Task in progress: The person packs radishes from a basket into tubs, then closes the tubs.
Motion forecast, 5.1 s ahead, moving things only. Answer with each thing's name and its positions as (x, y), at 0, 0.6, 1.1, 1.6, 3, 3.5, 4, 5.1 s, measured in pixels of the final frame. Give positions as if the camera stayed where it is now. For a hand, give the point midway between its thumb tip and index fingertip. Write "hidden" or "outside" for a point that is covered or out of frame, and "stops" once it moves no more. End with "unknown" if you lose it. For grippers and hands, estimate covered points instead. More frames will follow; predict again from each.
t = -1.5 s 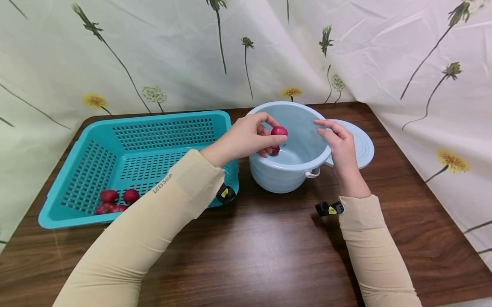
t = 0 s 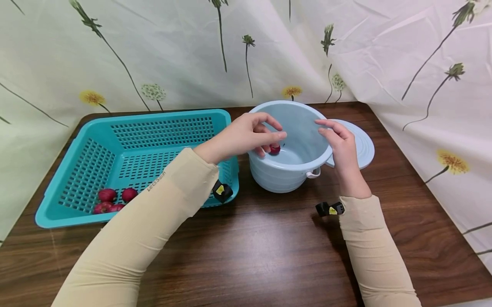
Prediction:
red radish: (129, 194) (129, 194) (129, 194) (129, 194) (129, 194) (129, 194) (129, 196) (129, 184)
left hand: (273, 135) (242, 133) (214, 141) (187, 145) (130, 165) (134, 176) (130, 185) (127, 176)

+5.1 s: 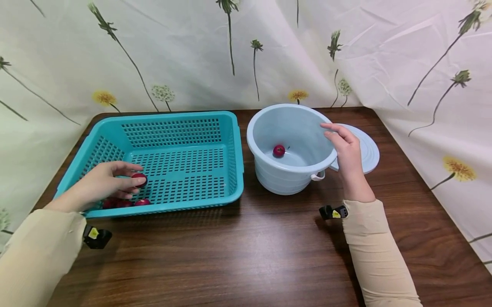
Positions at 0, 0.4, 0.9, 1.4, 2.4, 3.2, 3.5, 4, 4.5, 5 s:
red radish: (139, 180) (143, 170) (155, 165) (170, 159) (209, 156) (254, 155) (271, 152) (284, 148) (290, 142) (287, 145)
left hand: (136, 173) (138, 164) (147, 159) (162, 157) (205, 151) (251, 150) (268, 150) (281, 145) (287, 140) (283, 143)

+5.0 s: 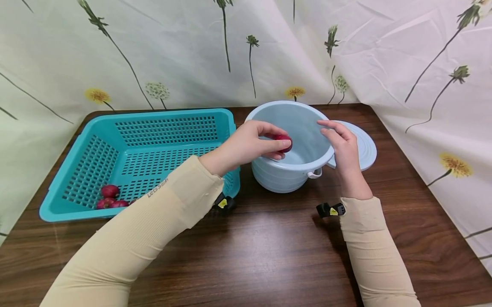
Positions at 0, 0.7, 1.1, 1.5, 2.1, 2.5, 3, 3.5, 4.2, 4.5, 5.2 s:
left hand: (279, 142) (278, 141) (280, 141) (273, 143) (254, 146) (248, 147) (247, 150) (245, 152) (236, 158) (226, 162) (192, 162)

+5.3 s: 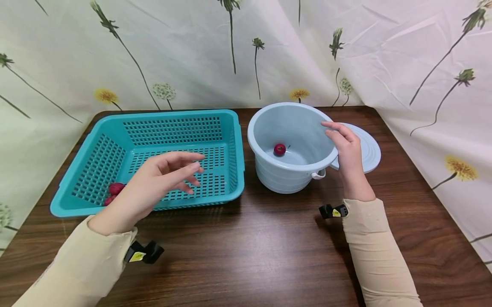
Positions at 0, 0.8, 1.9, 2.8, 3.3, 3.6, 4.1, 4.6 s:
red radish: (116, 188) (116, 188) (116, 188) (116, 188) (116, 188) (120, 184) (134, 181) (162, 174)
red radish: (110, 200) (110, 200) (110, 200) (110, 200) (115, 198) (120, 194) (139, 188) (151, 185)
left hand: (192, 163) (149, 174) (79, 171) (100, 165) (112, 160) (111, 162) (114, 162) (133, 178)

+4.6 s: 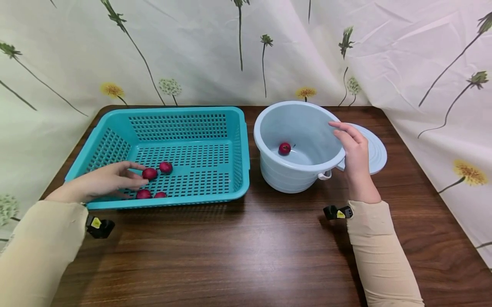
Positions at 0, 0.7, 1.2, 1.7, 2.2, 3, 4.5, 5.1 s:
red radish: (144, 194) (144, 194) (147, 194) (150, 193) (148, 172) (183, 148) (257, 133) (269, 135)
left hand: (137, 173) (140, 191) (147, 195) (148, 192) (143, 167) (177, 142) (249, 132) (262, 135)

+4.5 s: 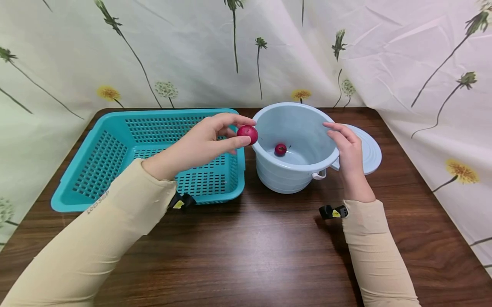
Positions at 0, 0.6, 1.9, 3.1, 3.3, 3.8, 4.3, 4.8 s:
red radish: (247, 135) (261, 137) hidden hidden hidden hidden hidden hidden
left hand: (243, 133) (256, 136) (268, 128) (206, 143) (196, 146) (164, 158) (155, 177) (156, 190)

